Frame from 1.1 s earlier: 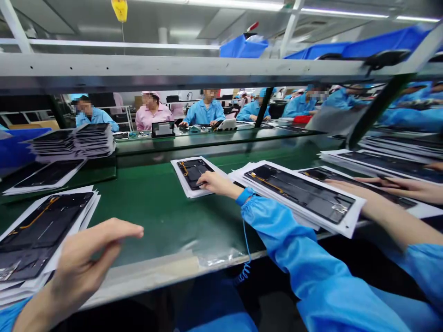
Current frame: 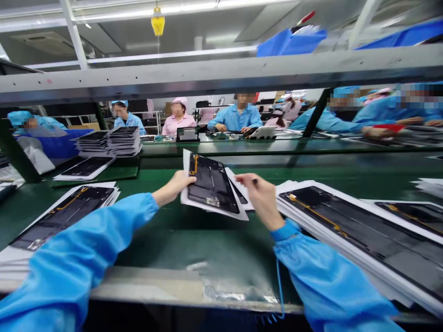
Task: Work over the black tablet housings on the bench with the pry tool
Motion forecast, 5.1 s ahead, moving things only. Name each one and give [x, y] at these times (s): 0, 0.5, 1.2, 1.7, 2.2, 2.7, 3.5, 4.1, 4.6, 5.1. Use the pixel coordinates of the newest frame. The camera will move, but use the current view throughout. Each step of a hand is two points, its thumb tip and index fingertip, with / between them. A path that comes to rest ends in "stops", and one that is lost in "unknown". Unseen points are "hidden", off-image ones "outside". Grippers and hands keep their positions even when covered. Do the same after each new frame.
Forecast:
black tablet housing on white paper sheet: [213, 184] [165, 238] [170, 234] stops
thin black pry tool: [254, 182] [205, 271] [149, 312] [140, 289] [145, 282] [145, 282] [140, 305] [138, 306] hidden hidden
left hand: [200, 175]/[199, 175] [134, 236]/[136, 222] [125, 276]/[131, 273] [133, 260]/[130, 271] [127, 261]/[131, 261] [132, 263]/[135, 263] [127, 275]/[133, 275] [116, 283]/[131, 267] [122, 276]/[132, 263] [130, 283]/[140, 254]
right hand: [245, 174]/[234, 180] [179, 257]/[170, 255] [145, 292]/[126, 278] [151, 270]/[135, 265] [148, 262]/[139, 275] [145, 263]/[138, 274] [153, 276]/[135, 271] [145, 281]/[134, 274] [145, 270]/[139, 257] [146, 278]/[132, 272]

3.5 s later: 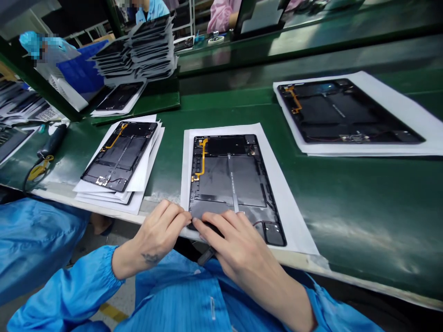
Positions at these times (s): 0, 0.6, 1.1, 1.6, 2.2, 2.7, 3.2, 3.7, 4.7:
thin black pry tool: [206, 255] [203, 254] hidden hidden hidden hidden hidden [222, 224] [257, 285]
left hand: [184, 222]/[191, 222] [175, 227]/[189, 216] [180, 222]/[189, 212] [189, 229]/[197, 203] [190, 227]/[195, 204] [191, 226]/[197, 205] [186, 227]/[193, 203] [187, 227]/[194, 208] [184, 229]/[192, 221]
right hand: [218, 231]/[194, 220] [207, 233]/[192, 222] [212, 231]/[198, 211] [208, 230]/[190, 220] [210, 224]/[188, 218] [191, 226]/[192, 224] [206, 224]/[192, 219] [211, 216]/[203, 198] [231, 246]/[216, 237]

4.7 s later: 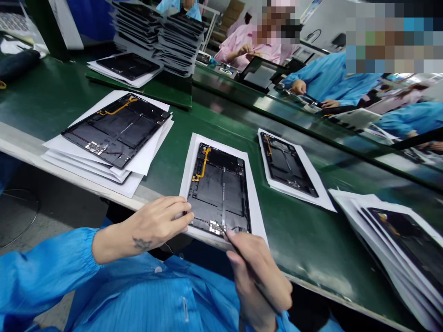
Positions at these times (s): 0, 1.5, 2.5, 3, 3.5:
thin black pry tool: [253, 274] [241, 269] [256, 253] [241, 237] [250, 262]
left hand: [185, 221]/[193, 215] [199, 228]/[205, 219] [199, 228]/[209, 216] [195, 234]/[206, 219] [196, 228]/[206, 219]
right hand: [227, 242]/[223, 232] [220, 241]/[210, 231] [232, 233]/[222, 228] [216, 223]/[207, 224] [224, 238]/[215, 235]

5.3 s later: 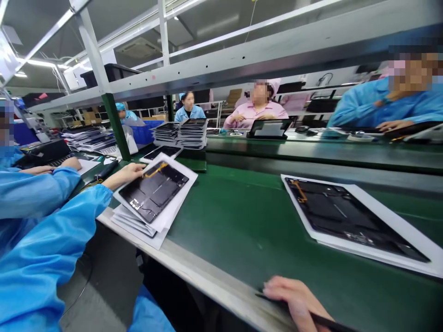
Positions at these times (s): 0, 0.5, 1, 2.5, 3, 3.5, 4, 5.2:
black tablet housing on white paper sheet: [154, 189] [161, 193] hidden hidden hidden hidden [131, 183] [131, 183]
black tablet housing on white paper sheet: [343, 217] [343, 217] [343, 217] [332, 217] [334, 213] [323, 197] [300, 216] [217, 231]
thin black pry tool: hidden [182, 210] [157, 199] hidden hidden hidden hidden [206, 292]
left hand: [149, 168]/[147, 168] [148, 182]/[147, 185] unknown

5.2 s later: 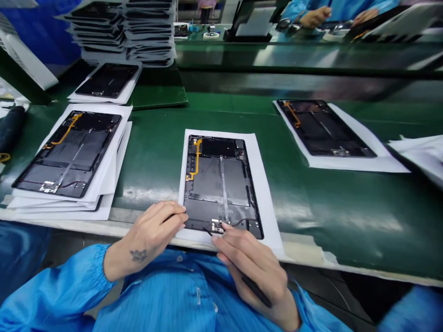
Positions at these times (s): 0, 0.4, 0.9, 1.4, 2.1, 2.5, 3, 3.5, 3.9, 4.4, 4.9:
thin black pry tool: [248, 280] [242, 279] [203, 240] [204, 237] [199, 250] [199, 251] hidden hidden hidden hidden hidden
left hand: [179, 224]/[188, 219] [184, 221]/[186, 223] [185, 218]/[186, 220] [189, 217]/[193, 219] [173, 220]/[184, 216] [175, 232]/[185, 217] [180, 224]/[189, 197] [187, 226]/[191, 198] stops
right hand: [220, 251]/[207, 243] [220, 247]/[207, 235] [205, 222]/[192, 227] [207, 221]/[195, 226] [211, 231]/[189, 219] [198, 241]/[188, 219] [208, 222]/[190, 212] [202, 220]/[183, 214] [206, 223]/[184, 216] [204, 227]/[186, 223] [204, 222]/[185, 216]

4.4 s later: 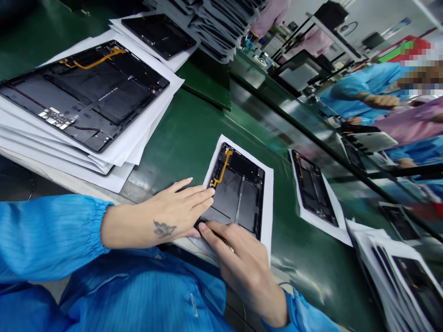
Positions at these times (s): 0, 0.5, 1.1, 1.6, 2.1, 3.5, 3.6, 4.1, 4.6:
thin black pry tool: hidden hidden hidden hidden [307, 302] [220, 215] [220, 214] [228, 231] [252, 312]
left hand: [204, 230]/[214, 204] [203, 231]/[214, 202] [204, 229]/[212, 201] [203, 228]/[212, 203] [180, 224]/[199, 219] [192, 246]/[198, 241] [193, 247]/[199, 240] [187, 243]/[199, 239] [191, 232]/[208, 226]
right hand: [219, 239]/[200, 227] [219, 233]/[202, 220] [217, 234]/[201, 224] [211, 233]/[200, 227] [306, 290]/[254, 252] [203, 230]/[213, 230] [204, 231]/[212, 231] [212, 232]/[211, 230] [226, 265]/[222, 258]

